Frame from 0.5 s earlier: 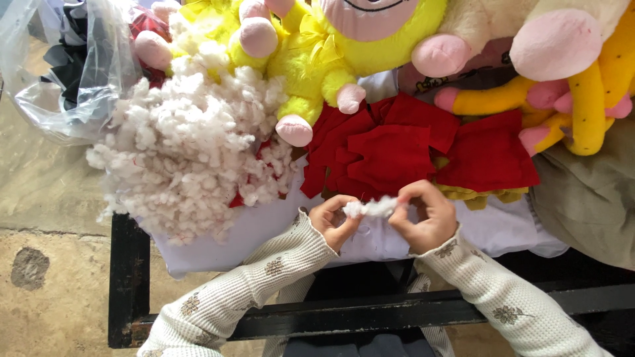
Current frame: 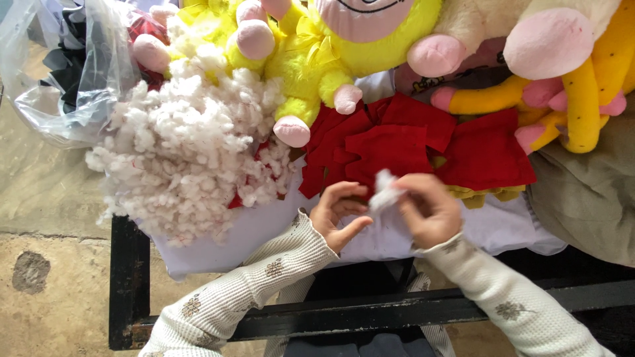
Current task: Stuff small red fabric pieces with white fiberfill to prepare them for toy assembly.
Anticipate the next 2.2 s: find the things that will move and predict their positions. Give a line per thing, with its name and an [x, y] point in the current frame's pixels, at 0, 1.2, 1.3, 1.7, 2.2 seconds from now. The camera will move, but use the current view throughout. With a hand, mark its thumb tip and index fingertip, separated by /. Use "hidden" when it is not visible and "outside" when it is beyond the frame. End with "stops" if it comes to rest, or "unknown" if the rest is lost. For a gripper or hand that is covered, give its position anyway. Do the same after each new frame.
small tuft of white fiberfill: [384, 193] [442, 160] [429, 170] [395, 187] [423, 189]
small red fabric piece: [388, 155] [386, 165] [379, 165] [370, 157] [375, 176]
left hand: [371, 218]/[358, 186] [404, 173]/[403, 182] [395, 185]/[394, 187] [387, 177]/[392, 173] [384, 183]/[372, 160]
right hand: [401, 193]/[397, 184] [449, 160]/[456, 139] [436, 171]/[442, 154] [397, 190]/[404, 174] [426, 190]/[430, 177]

